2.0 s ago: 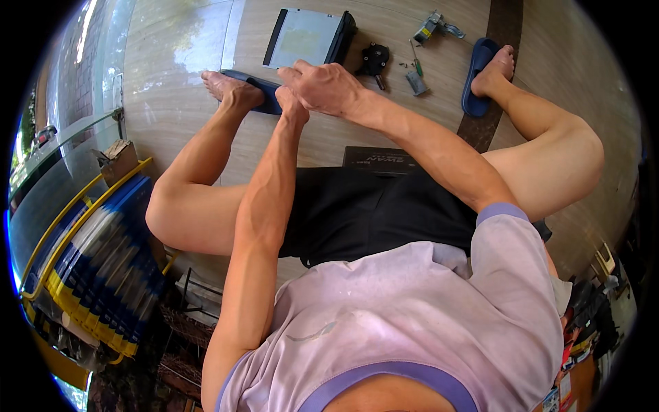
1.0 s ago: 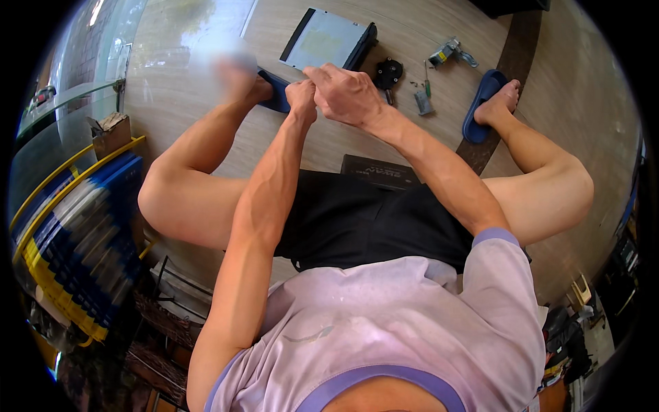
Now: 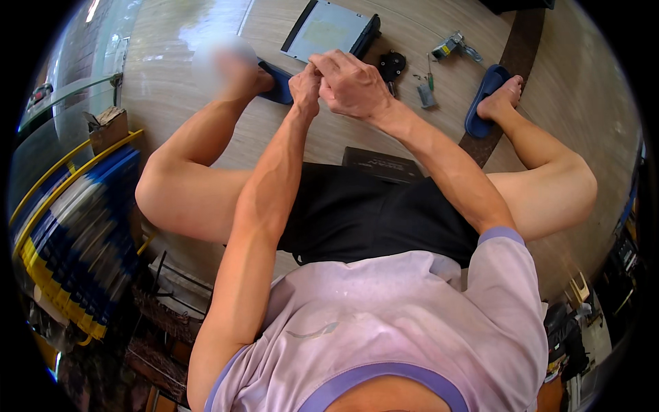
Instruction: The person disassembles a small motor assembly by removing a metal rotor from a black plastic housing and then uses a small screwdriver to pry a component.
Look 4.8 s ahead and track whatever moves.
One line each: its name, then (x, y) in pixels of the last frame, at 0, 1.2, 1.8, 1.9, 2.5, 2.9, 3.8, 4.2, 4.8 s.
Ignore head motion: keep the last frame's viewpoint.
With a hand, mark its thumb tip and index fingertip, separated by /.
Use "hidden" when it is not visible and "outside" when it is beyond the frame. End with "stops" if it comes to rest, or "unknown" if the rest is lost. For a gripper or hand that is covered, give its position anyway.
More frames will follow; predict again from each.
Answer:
left hand: (323, 65)/(324, 71) (313, 63)/(322, 73) (313, 60)/(323, 69) (312, 61)/(323, 69) (313, 62)/(321, 74) (320, 69)/(316, 68) (309, 59)/(310, 61) (315, 61)/(312, 65) (312, 68)/(311, 73)
right hand: (326, 78)/(317, 60) (325, 77)/(316, 57) (330, 79)/(320, 62) (328, 80)/(318, 64) (328, 80)/(323, 69) (324, 82)/(320, 72) (323, 84)/(317, 73) (349, 55)/(338, 45) (440, 11)/outside

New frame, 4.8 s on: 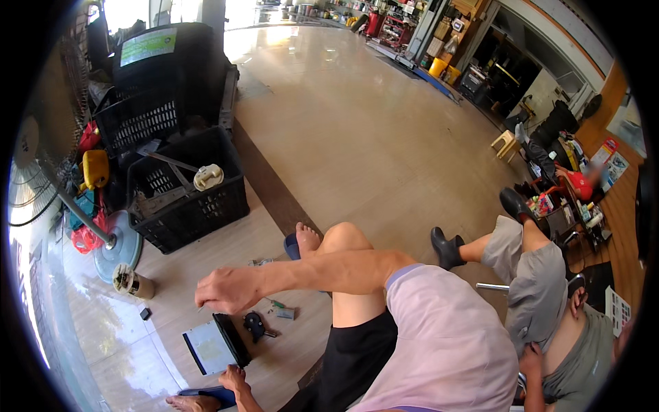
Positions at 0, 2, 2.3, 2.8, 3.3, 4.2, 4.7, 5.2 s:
red-handled screwdriver: hidden hidden (226, 298) hidden hidden (229, 304) (209, 304) (201, 311)
left hand: (229, 365)/(232, 369) (231, 367)/(239, 373) (235, 367)/(244, 372) (273, 360)/(275, 361) (275, 352)/(279, 353) (272, 365)/(270, 368) (214, 380)/(213, 385) (256, 379)/(248, 369)
right hand: (210, 317)/(203, 314) (222, 321)/(215, 319) (222, 308)/(213, 304) (219, 305)/(216, 305) (225, 295)/(223, 294) (224, 309)/(219, 305) (207, 304)/(202, 301) (200, 314)/(198, 309)

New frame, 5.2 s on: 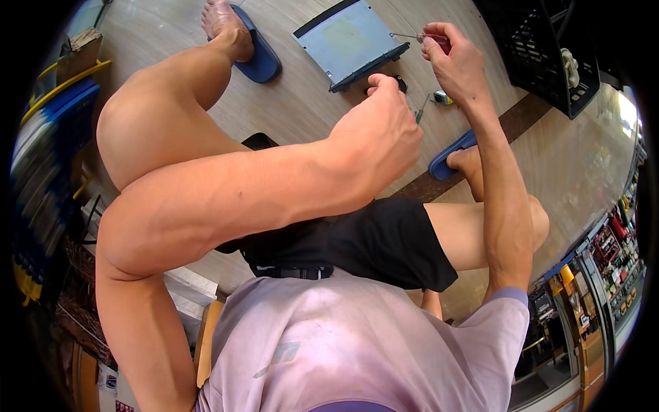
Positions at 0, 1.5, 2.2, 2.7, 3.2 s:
red-handled screwdriver: (426, 38) (417, 32) (412, 31) stops
left hand: (357, 158)/(367, 137) (393, 188)/(424, 153) (391, 170)/(403, 152) (392, 168)/(403, 145) (403, 172)/(455, 148)
right hand: (425, 37)/(426, 30) (417, 25)/(429, 27) (411, 43)/(421, 14) (408, 21)/(413, 11) (414, 20)/(415, 11)

